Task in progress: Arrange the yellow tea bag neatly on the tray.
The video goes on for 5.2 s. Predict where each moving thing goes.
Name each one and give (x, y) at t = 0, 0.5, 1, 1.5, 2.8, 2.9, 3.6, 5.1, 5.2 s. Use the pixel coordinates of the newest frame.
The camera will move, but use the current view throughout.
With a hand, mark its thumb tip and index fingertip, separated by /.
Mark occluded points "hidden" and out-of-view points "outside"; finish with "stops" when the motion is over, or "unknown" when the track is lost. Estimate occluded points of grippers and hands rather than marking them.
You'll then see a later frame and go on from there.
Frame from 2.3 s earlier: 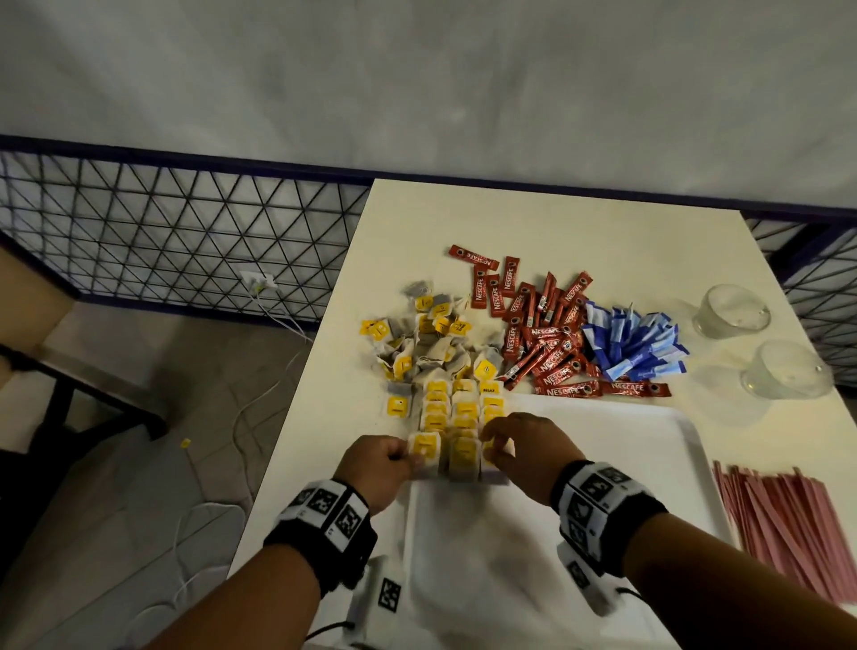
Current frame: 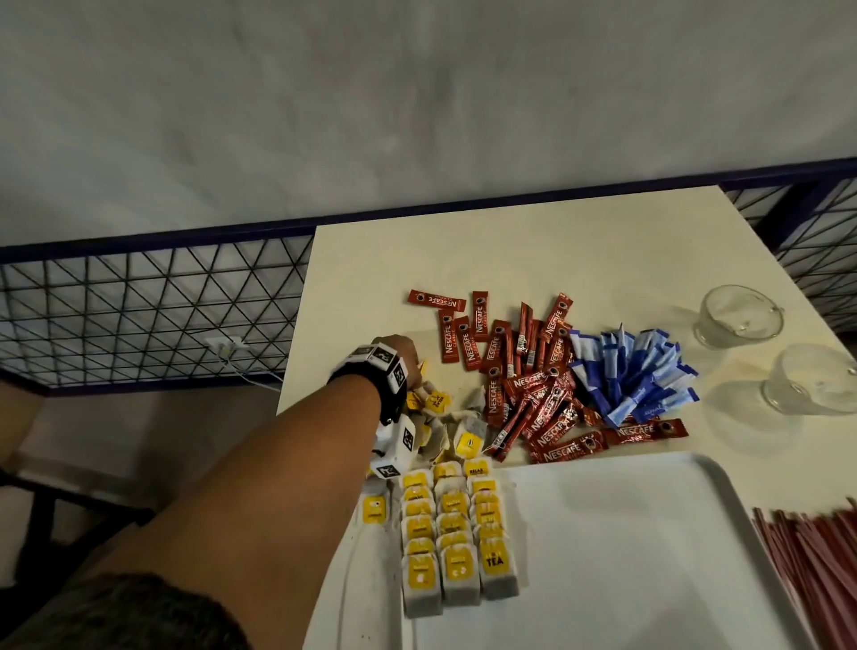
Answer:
bunch of yellow-tagged tea bags: (419, 371) (400, 325) (471, 339) (664, 580) (330, 627) (329, 625) outside (367, 631) (365, 618)
yellow-tagged tea bag: hidden hidden hidden (700, 601) (505, 607) (501, 604) outside stops
left hand: (417, 384)/(411, 370) (404, 330)/(406, 302) (470, 329)/(466, 286) (654, 545)/(648, 517) (343, 575)/(340, 564) (341, 576)/(342, 554) (393, 615)/(388, 603) (415, 574)/(420, 595) (410, 566)/(414, 566)

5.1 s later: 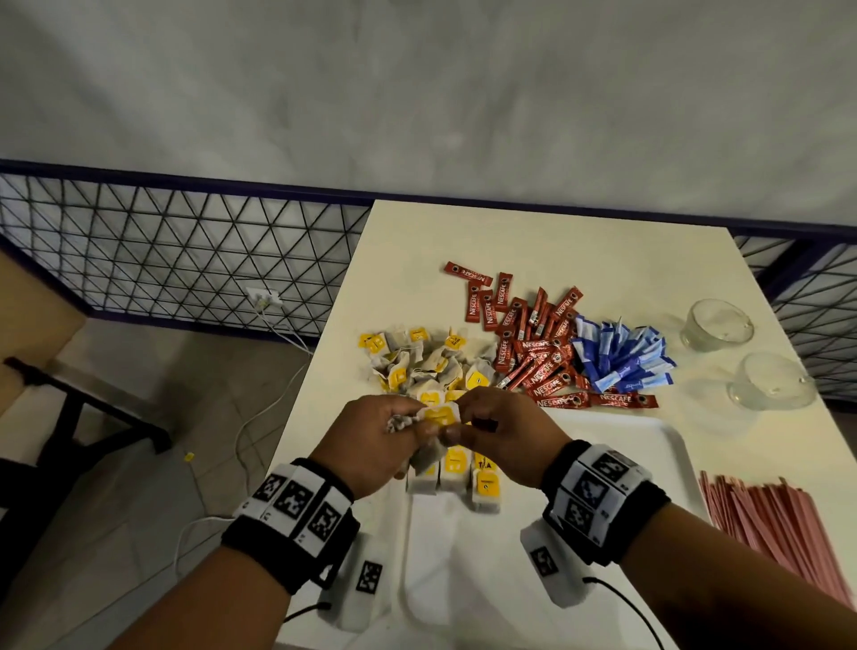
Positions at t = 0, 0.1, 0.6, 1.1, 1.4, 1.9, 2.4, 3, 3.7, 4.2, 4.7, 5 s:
bunch of yellow-tagged tea bags: (404, 426) (402, 423) (404, 441) (376, 472) (380, 471) (384, 480) (373, 461) (386, 443) (398, 471) (405, 487) (379, 459) (377, 451)
yellow-tagged tea bag: (441, 417) (441, 417) (437, 441) (453, 486) stops
yellow-tagged tea bag: hidden hidden hidden hidden hidden (411, 476) (431, 436) (415, 430) (424, 484) stops
left hand: (433, 424)/(436, 434) (431, 418)/(433, 421) (433, 443)/(427, 454) (395, 468)/(398, 474) (398, 467)/(402, 473) (401, 450)/(401, 456) (372, 417)/(377, 421) (425, 445)/(416, 450) (423, 483)/(408, 478) (417, 483)/(413, 478) (359, 392)/(400, 426) (346, 390)/(412, 407)
right hand: (441, 431)/(455, 436) (444, 430)/(454, 428) (444, 427)/(445, 430) (457, 465)/(458, 467) (465, 461)/(460, 452) (424, 470)/(414, 439) (435, 449)/(439, 448) (417, 430)/(415, 431) (483, 501)/(474, 497) (489, 503)/(476, 493) (412, 453)/(403, 436) (377, 499)/(367, 453)

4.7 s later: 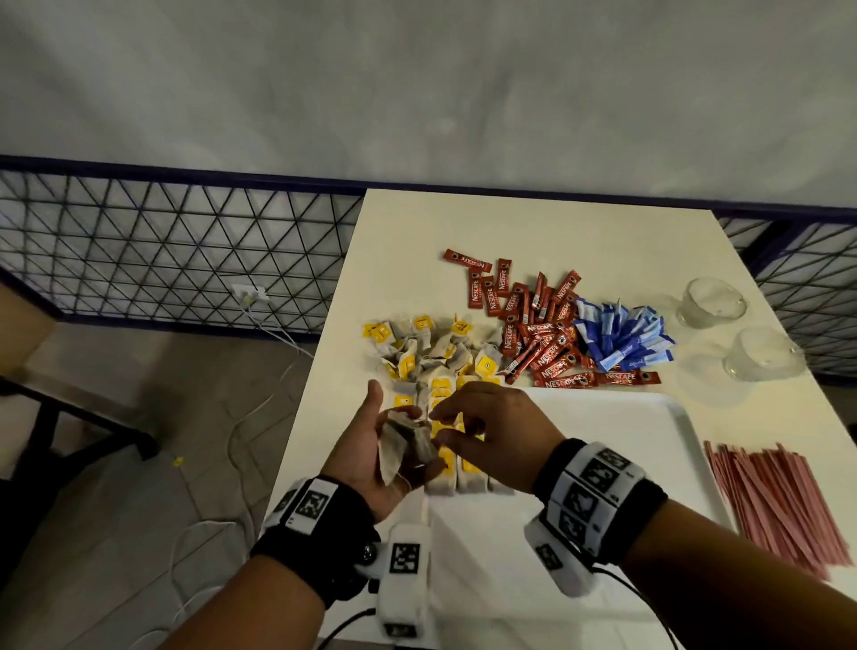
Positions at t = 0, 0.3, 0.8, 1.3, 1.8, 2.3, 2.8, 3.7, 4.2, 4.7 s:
bunch of yellow-tagged tea bags: (403, 445) (401, 436) (453, 437) (445, 444) (472, 433) (427, 467) (415, 482) (434, 460) (433, 468) (435, 461)
yellow-tagged tea bag: hidden hidden hidden (516, 436) (512, 418) (511, 465) (506, 481) (510, 484) stops
yellow-tagged tea bag: hidden hidden hidden hidden hidden hidden hidden (464, 467) (485, 430) (485, 437)
left hand: (378, 378)/(422, 411) (366, 377)/(433, 391) (399, 392)/(488, 397) (453, 375)/(456, 401) (531, 420)/(536, 426) (454, 464)/(453, 468) (441, 477)/(438, 480) (413, 418)/(448, 434) (426, 416)/(440, 441) (491, 428)/(477, 411)
right hand: (439, 435)/(428, 419) (410, 482)/(396, 438) (470, 482)/(460, 471) (512, 413)/(491, 406) (520, 425)/(512, 410) (520, 461)/(525, 467) (516, 480)/(525, 485) (458, 477)/(462, 458) (502, 417)/(504, 421) (486, 430)/(482, 428)

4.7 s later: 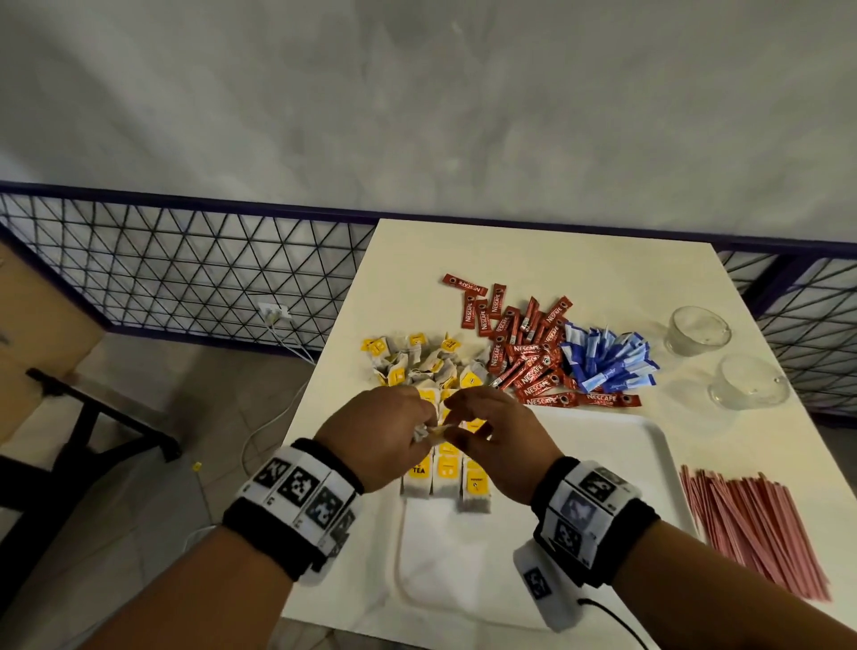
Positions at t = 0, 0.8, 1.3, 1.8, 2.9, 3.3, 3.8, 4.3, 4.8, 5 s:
yellow-tagged tea bag: (437, 432) (434, 432) (447, 483) stops
yellow-tagged tea bag: hidden hidden hidden hidden (400, 439) (414, 428) (416, 428) (409, 423) (397, 429) (407, 470)
left hand: (447, 427)/(440, 413) (451, 444)/(441, 427) (446, 487)/(438, 489) (441, 485)/(431, 480) (342, 409)/(417, 407) (343, 397)/(362, 429) (412, 436)/(416, 406) (436, 435)/(419, 441) (411, 417)/(403, 438) (415, 478)/(391, 495)
right hand: (444, 430)/(440, 427) (444, 429)/(447, 436) (481, 484)/(470, 475) (487, 495)/(470, 484) (399, 454)/(399, 442) (419, 420)/(417, 423) (421, 412)/(420, 411) (416, 410)/(416, 415) (405, 409)/(419, 420) (451, 455)/(451, 459)

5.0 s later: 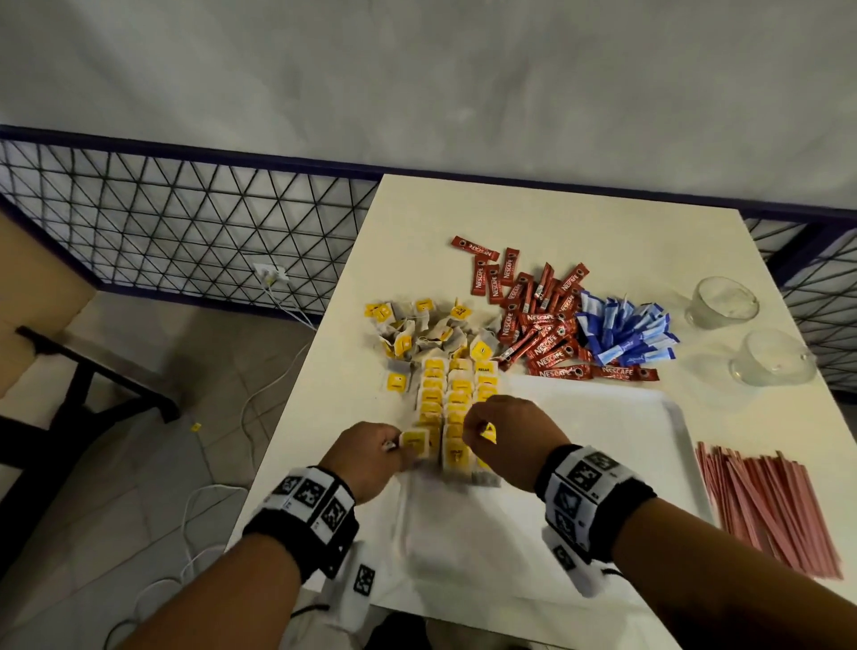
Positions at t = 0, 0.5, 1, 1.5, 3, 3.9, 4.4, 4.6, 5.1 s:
yellow-tagged tea bag: (416, 444) (426, 459) (427, 455) (433, 453) hidden (424, 458) stops
yellow-tagged tea bag: hidden hidden hidden hidden (461, 414) (489, 475) (486, 470) stops
left hand: (424, 451)/(399, 468) (423, 451)/(413, 452) (430, 443)/(419, 428) (446, 449)/(442, 419) (466, 421)/(475, 435) (424, 463)/(418, 467) (409, 485)/(395, 487) (408, 487)/(394, 488) (411, 481)/(397, 483)
right hand: (463, 429)/(463, 433) (489, 471)/(481, 464) (483, 473)/(474, 462) (481, 474)/(476, 462) (466, 419)/(465, 401) (494, 457)/(492, 463) (486, 476)/(495, 465) (482, 491)/(482, 468) (486, 479)/(479, 460)

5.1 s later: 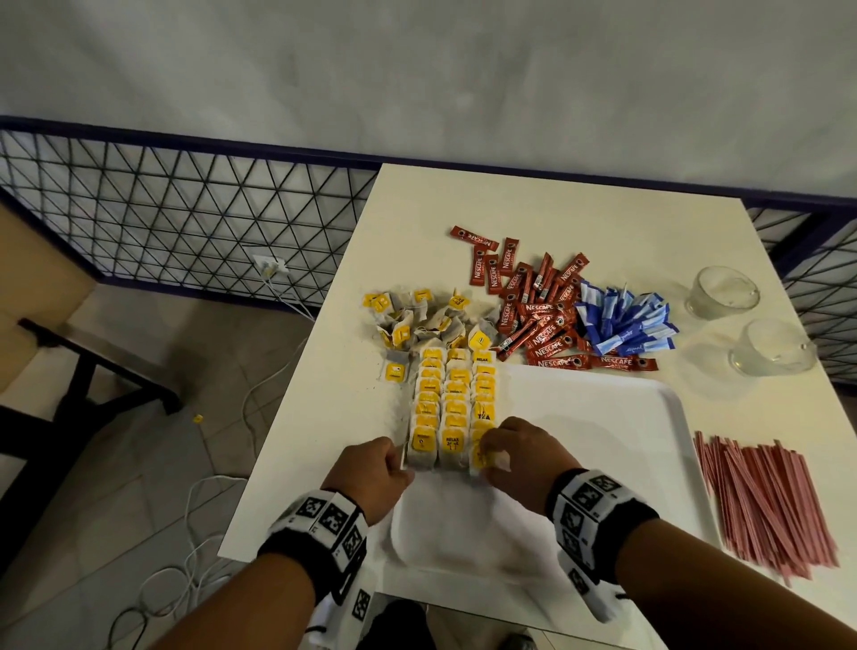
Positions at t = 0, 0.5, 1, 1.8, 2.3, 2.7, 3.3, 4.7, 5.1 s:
bunch of yellow-tagged tea bags: (382, 307) hidden hidden hidden hidden (496, 366) (460, 379) (431, 473) (436, 477)
yellow-tagged tea bag: hidden hidden hidden hidden hidden (512, 346) (530, 308) (456, 453) (455, 462)

